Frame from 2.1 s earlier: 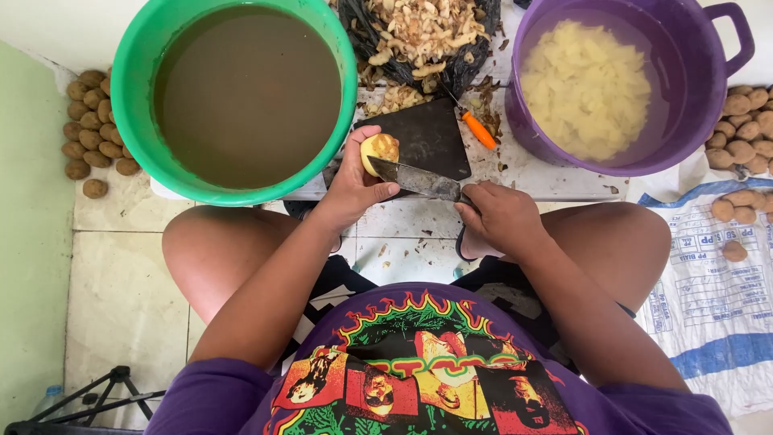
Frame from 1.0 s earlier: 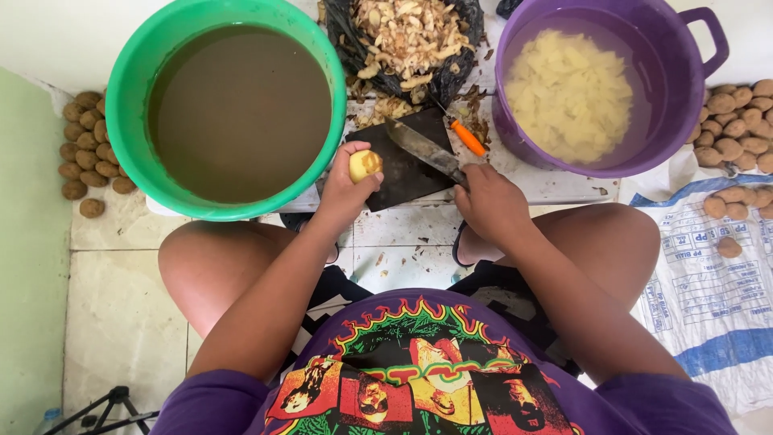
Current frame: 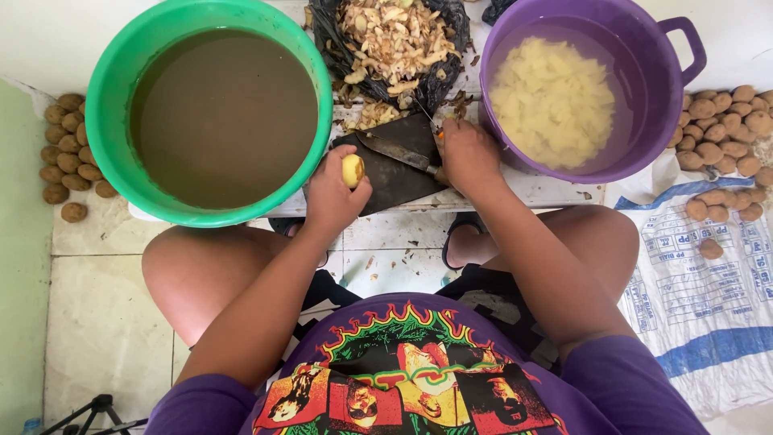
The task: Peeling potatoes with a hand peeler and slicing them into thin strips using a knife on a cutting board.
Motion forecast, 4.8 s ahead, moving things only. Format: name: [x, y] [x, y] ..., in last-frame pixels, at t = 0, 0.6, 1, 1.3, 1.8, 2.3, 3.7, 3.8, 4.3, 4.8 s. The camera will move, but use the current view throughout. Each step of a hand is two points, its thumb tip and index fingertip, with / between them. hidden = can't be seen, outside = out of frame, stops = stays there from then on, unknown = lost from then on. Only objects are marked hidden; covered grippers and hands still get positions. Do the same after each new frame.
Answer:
orange-handled peeler: [436, 130] [438, 150] [421, 189] [408, 195] [399, 197] [397, 195] [425, 178] [420, 185] [401, 199] [399, 190]
peeled potato: [353, 170] [358, 163] [367, 167] [371, 173] [369, 177] [364, 183] [369, 180] [368, 175] [370, 175] [386, 183]
left hand: [363, 181]/[351, 149] [371, 173]/[354, 142] [361, 177]/[360, 142] [383, 208]/[363, 148] [387, 198]/[363, 159] [386, 194]/[357, 167] [376, 197]/[360, 151] [373, 197]/[360, 153] [379, 199]/[367, 151] [397, 202]/[386, 163]
right hand: [446, 149]/[452, 138] [457, 177]/[453, 149] [437, 200]/[433, 181] [416, 204]/[419, 188] [408, 205]/[413, 192] [405, 204]/[410, 191] [427, 184]/[436, 178] [420, 188]/[430, 180] [405, 205]/[413, 194] [401, 197]/[410, 186]

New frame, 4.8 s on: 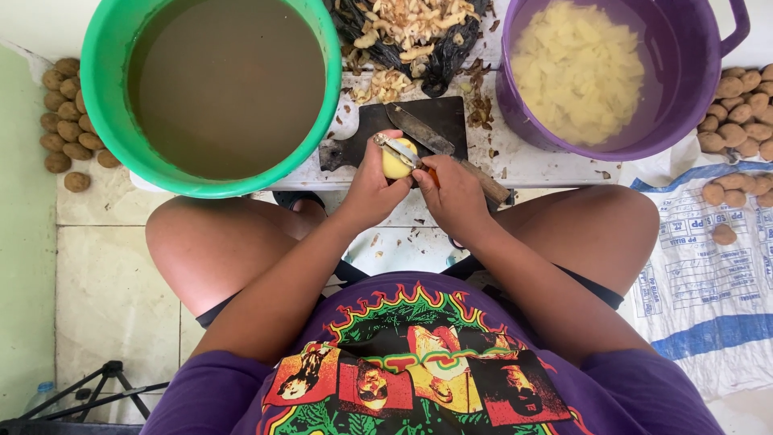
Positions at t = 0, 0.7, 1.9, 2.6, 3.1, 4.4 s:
orange-handled peeler: [415, 163] [421, 149] [417, 172] [418, 154] [411, 167] [413, 174]
peeled potato: [399, 158] [403, 162] [381, 147] [396, 161] [385, 161] [380, 152]
left hand: [409, 179]/[399, 137] [416, 179]/[400, 143] [370, 147]/[370, 126] [387, 159]/[387, 138] [374, 163]/[378, 137] [370, 156]/[373, 130]
right hand: [415, 173]/[423, 162] [432, 156]/[433, 158] [414, 179]/[423, 166] [419, 167]/[423, 164] [415, 183]/[418, 155] [416, 185]/[418, 164]

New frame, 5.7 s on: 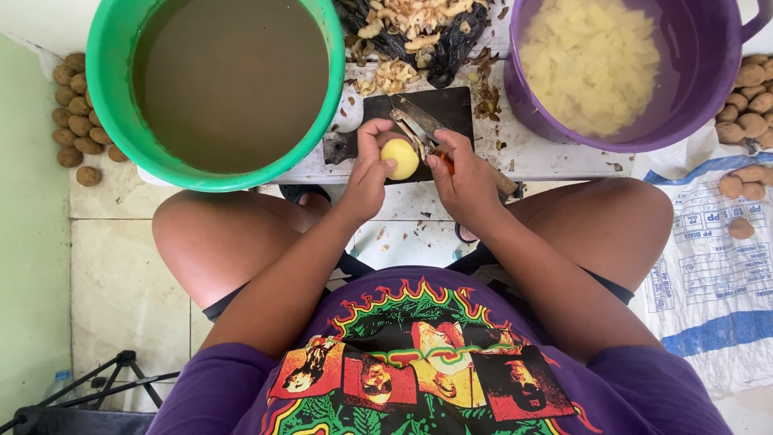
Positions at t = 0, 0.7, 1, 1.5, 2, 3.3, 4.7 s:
wooden-handled kitchen knife: [437, 129] [437, 129] [437, 129] [437, 129] [437, 129] [458, 146] [442, 127]
orange-handled peeler: [430, 149] [441, 129] [418, 163] [424, 144] [456, 132] [386, 151] [403, 151]
peeled potato: [399, 158] [387, 145] [383, 146] [398, 160] [384, 149] [374, 155] [385, 170]
left hand: [389, 164]/[387, 126] [376, 144]/[384, 117] [368, 137]/[377, 126] [387, 153]/[391, 135] [376, 146]/[376, 128] [379, 166]/[391, 136] [387, 169]/[399, 135]
right hand: [438, 158]/[441, 136] [454, 153]/[446, 127] [422, 175]/[423, 152] [429, 159]/[433, 134] [458, 145]/[466, 117] [481, 188]/[490, 166] [444, 169]/[447, 148]

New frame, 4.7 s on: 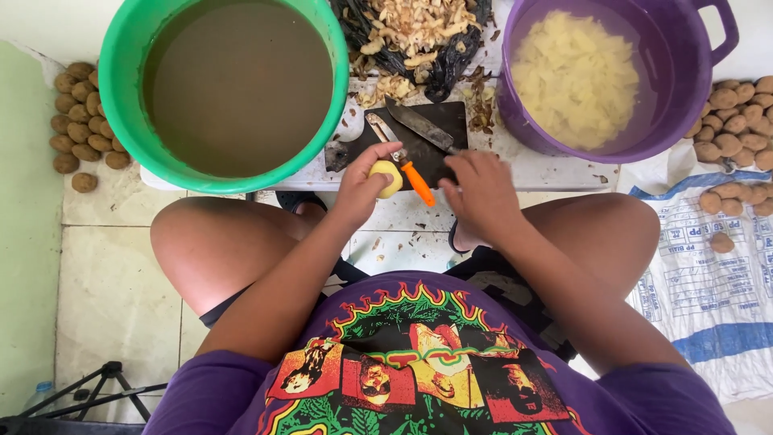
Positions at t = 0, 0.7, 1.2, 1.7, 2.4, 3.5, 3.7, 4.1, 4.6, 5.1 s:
wooden-handled kitchen knife: [440, 139] [440, 139] [440, 139] [442, 152] [433, 168] [427, 183] [425, 183] [431, 178] [463, 144] [479, 126]
orange-handled peeler: [402, 161] [472, 104] [474, 117] stops
peeled potato: [385, 179] [393, 158] [401, 149] [406, 164] [409, 156] [416, 155] [412, 154] [410, 149] [418, 151] [436, 125]
left hand: [387, 178]/[398, 146] [402, 175]/[388, 140] [399, 157]/[401, 141] [405, 185]/[400, 157] [410, 172]/[402, 149] [413, 171]/[404, 154] [413, 174]/[401, 151] [410, 168]/[396, 136] [424, 161]/[422, 134] [445, 143]/[449, 108]
right hand: [442, 178]/[445, 158] [483, 137]/[482, 119] [449, 169]/[463, 145] [458, 183]/[465, 165] [452, 209]/[460, 195] [439, 223]/[451, 218] [438, 220]/[448, 216] [445, 219]/[456, 208] [474, 191]/[485, 169] [488, 173]/[500, 151]

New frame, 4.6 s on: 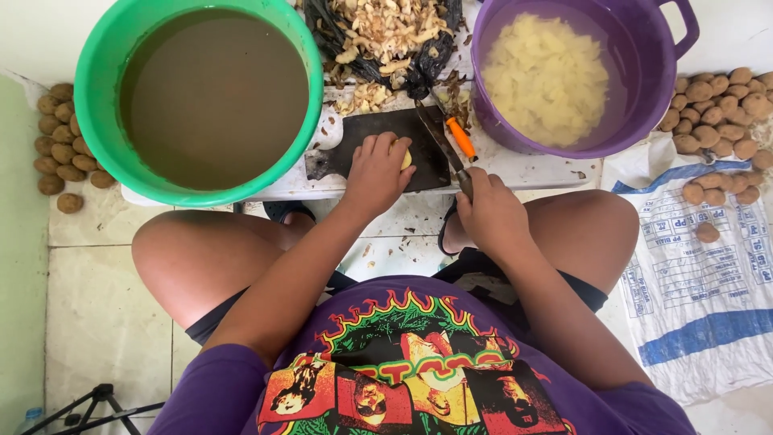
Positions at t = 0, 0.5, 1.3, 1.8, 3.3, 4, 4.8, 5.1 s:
wooden-handled kitchen knife: [448, 151] [463, 132] [519, 103] [500, 128] [468, 154] [463, 142] [455, 149] [457, 149]
peeled potato: [405, 158] [419, 133] hidden hidden hidden [308, 121] [260, 79] [273, 110]
left hand: [411, 168]/[407, 142] [430, 150]/[432, 115] [369, 201]/[371, 179] [377, 205]/[376, 192] [304, 136]/[296, 117] [311, 138]/[307, 109] [280, 85]/[260, 75] [268, 126]/[270, 101]
right hand: [461, 197]/[472, 175] [474, 179]/[485, 157] [536, 169]/[549, 122] [510, 192]/[525, 145] [483, 186]/[488, 159] [481, 182]/[481, 157] [477, 189]/[474, 160] [477, 188]/[474, 162]

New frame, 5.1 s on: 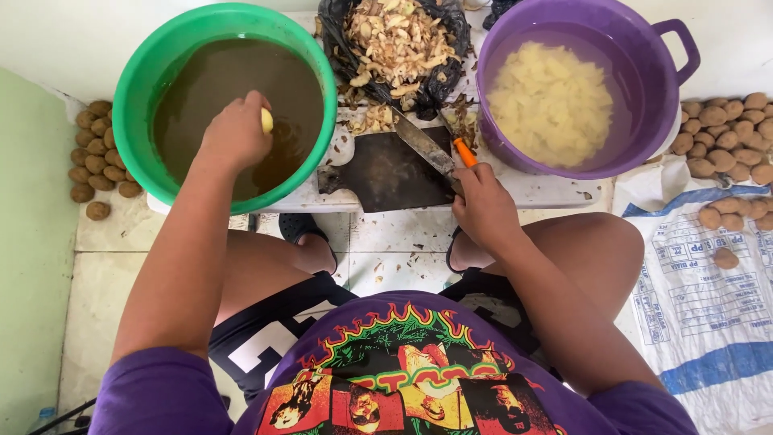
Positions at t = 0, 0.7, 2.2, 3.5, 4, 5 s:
wooden-handled kitchen knife: [440, 160] [438, 179] [468, 183] [423, 205] [419, 205] [445, 226]
peeled potato: [265, 121] [265, 115] hidden [400, 177] stops
left hand: [259, 136]/[261, 112] [272, 129]/[262, 102] [424, 173]/[416, 143] [397, 192]/[391, 175] [396, 192]/[392, 175] [390, 184]/[414, 163]
right hand: [461, 199]/[457, 172] [444, 202]/[449, 191] [474, 214]/[482, 204] [437, 244]/[447, 227] [434, 246]/[443, 228] [468, 272]/[480, 265]

